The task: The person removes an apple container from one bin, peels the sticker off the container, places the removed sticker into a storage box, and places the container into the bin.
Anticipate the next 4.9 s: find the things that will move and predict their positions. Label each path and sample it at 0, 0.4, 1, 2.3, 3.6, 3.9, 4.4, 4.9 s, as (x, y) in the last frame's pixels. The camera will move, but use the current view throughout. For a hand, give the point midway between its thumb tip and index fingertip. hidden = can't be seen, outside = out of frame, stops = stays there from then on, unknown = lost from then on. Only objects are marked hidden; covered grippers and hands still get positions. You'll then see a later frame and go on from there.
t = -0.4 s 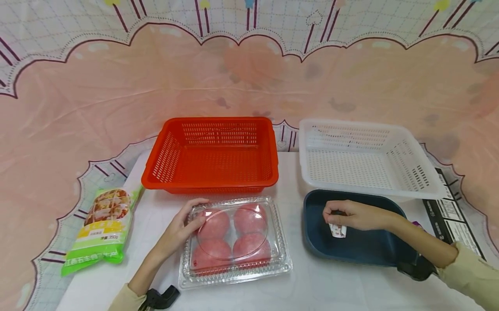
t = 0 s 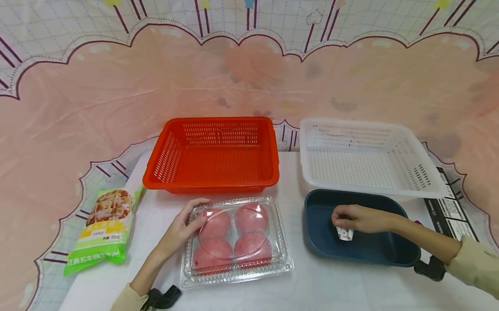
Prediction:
small white printed sticker: (345, 233) (337, 231) stops
left hand: (202, 209) (202, 209) (202, 210) (203, 209) (191, 214) stops
right hand: (331, 225) (324, 224) (322, 231) (320, 207) (266, 210) (266, 210) (271, 211) (275, 210)

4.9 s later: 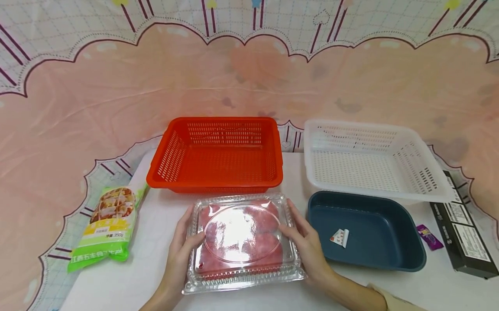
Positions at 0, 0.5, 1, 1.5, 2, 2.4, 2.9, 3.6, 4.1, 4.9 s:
clear plastic container of apples: (243, 240) (241, 233) (241, 217) (233, 183) (223, 148) (221, 136) (216, 140) (219, 150) (220, 156) (220, 155)
left hand: (193, 215) (189, 209) (186, 194) (178, 161) (175, 124) (176, 115) (177, 121) (184, 133) (189, 140) (189, 143)
right hand: (279, 211) (282, 202) (282, 189) (277, 158) (260, 127) (254, 118) (248, 119) (245, 134) (244, 141) (242, 141)

